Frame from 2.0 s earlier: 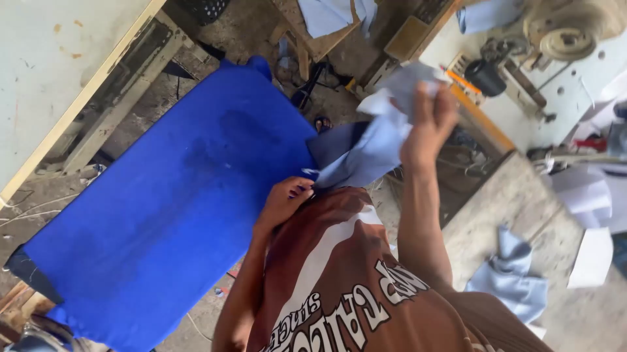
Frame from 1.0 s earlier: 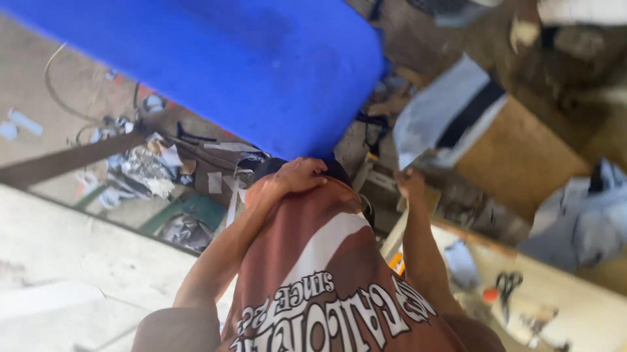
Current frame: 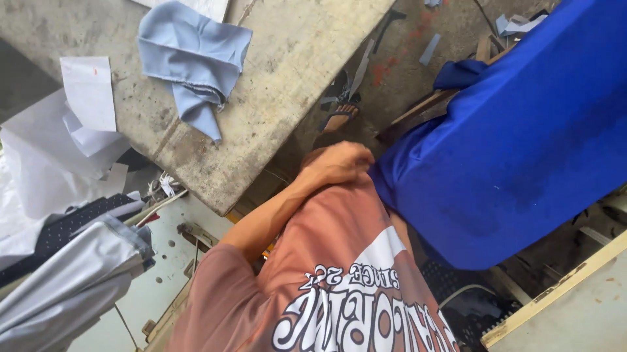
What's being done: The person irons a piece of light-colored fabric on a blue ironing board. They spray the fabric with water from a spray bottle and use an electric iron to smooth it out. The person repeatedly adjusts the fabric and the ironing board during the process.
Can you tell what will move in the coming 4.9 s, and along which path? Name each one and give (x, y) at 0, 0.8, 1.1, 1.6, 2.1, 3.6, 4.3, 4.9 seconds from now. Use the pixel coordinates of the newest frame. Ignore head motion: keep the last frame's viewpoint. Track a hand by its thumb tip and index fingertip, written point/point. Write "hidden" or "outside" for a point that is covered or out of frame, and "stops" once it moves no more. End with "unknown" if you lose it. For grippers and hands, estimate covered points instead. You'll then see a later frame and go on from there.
light blue and navy fabric panel: (193, 64) (368, 87) (535, 105) outside outside outside outside outside
left hand: (367, 171)/(371, 164) (494, 69)/(478, 77) (611, 140)/(599, 139) (620, 50)/outside outside outside outside outside
right hand: (359, 198)/(362, 200) (401, 202)/(401, 186) (493, 137)/(500, 137) outside/(605, 83) outside outside outside (609, 178)/(613, 189)

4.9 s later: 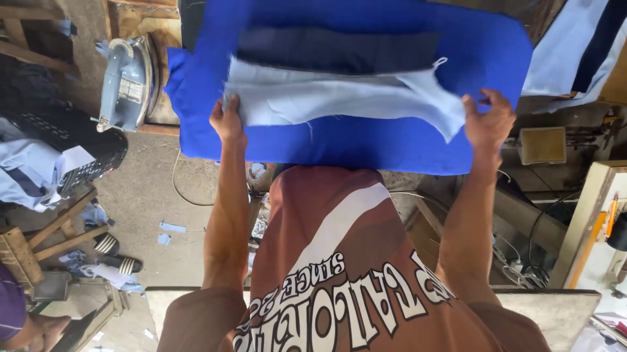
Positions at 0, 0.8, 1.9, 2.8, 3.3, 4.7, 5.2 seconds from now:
light blue and navy fabric panel: (341, 83) (360, 33) (348, 93) (354, 92) stops
left hand: (235, 95)/(234, 94) (190, 12)/(178, 9) (222, 101)/(218, 99) (208, 156)/(213, 157) (189, 155)/(194, 153) (233, 84)/(234, 40) (234, 84)/(233, 38)
right hand: (467, 95)/(481, 89) (529, 46)/(586, 36) (425, 102)/(430, 82) unknown

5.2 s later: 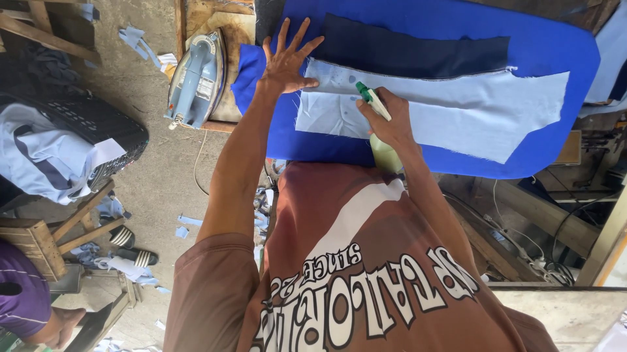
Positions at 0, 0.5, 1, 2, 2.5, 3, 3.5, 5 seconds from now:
spray bottle with green nozzle: (383, 137) (393, 135) (402, 136) (415, 140) (422, 141) (442, 142) (465, 140) (506, 134)
left hand: (317, 84)/(322, 37) (317, 84)/(323, 37) (327, 73)/(329, 42) (352, 82)/(362, 49) (366, 88)/(377, 49) (384, 84)/(394, 55) (402, 93)/(412, 53) (424, 94)/(441, 52)
right hand: (361, 99)/(373, 112) (374, 100)/(377, 112) (385, 96)/(393, 116) (405, 96)/(415, 118) (412, 98)/(421, 113) (431, 100)/(440, 120) (453, 102)/(463, 119) (493, 94)/(499, 113)

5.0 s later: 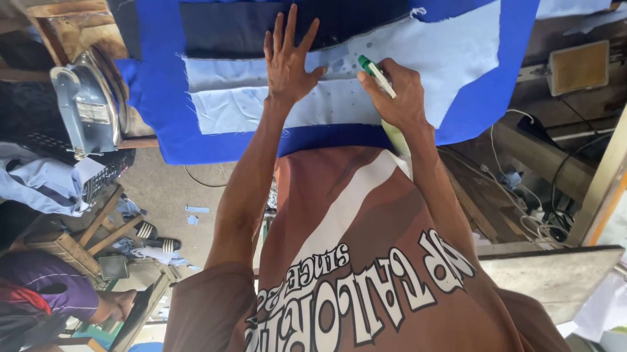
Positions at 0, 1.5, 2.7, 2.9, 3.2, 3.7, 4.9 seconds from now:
spray bottle with green nozzle: (390, 112) (424, 98) (431, 91) (418, 97) (408, 106) (380, 111) (103, 40)
left hand: (323, 67)/(317, 18) (382, 31)/outside (393, 22)/outside (348, 41)/(342, 6) (342, 60)/(330, 6) (304, 124)/(296, 124) (182, 209)/(190, 191)
right hand: (362, 69)/(382, 87) (420, 43)/(436, 75) (433, 38)/(442, 71) (405, 47)/(425, 75) (390, 58)/(411, 82) (355, 71)/(368, 86) (72, 17)/(73, 4)

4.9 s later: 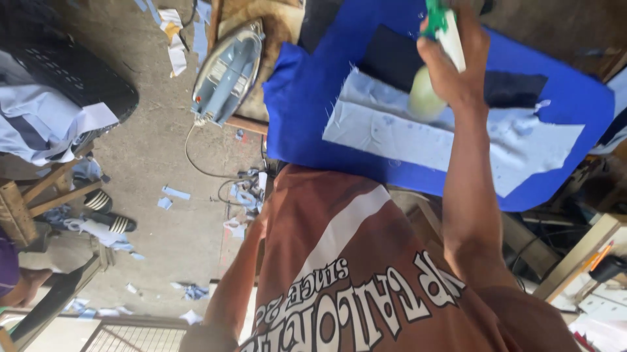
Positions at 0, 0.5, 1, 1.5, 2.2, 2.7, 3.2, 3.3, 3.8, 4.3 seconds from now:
blue and chrome electric iron: (228, 75) (228, 75) (228, 75) (240, 72) (288, 72) (302, 69) (306, 65) (309, 65) (313, 59) (317, 58)
left hand: (292, 207)/(290, 189) (275, 187)/(273, 183) (261, 81)/(229, 52) (270, 60)/(253, 86) (316, 94)/(302, 88) (331, 91)/(315, 82) (332, 87)/(320, 81) (334, 86)/(322, 79) (339, 81)/(326, 67) (329, 77)/(327, 69)

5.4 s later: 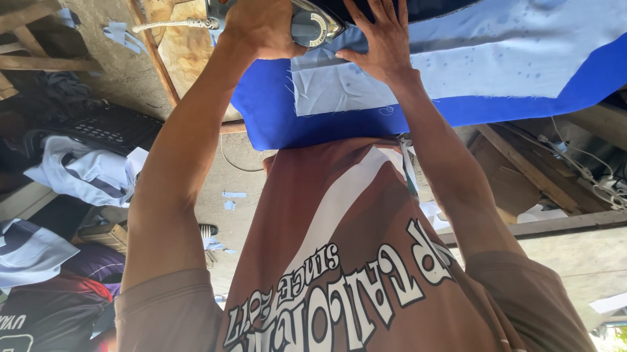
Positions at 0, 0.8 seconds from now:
left hand: (308, 49)/(282, 32) (314, 51)/(296, 33)
right hand: (335, 53)/outside (349, 47)/outside

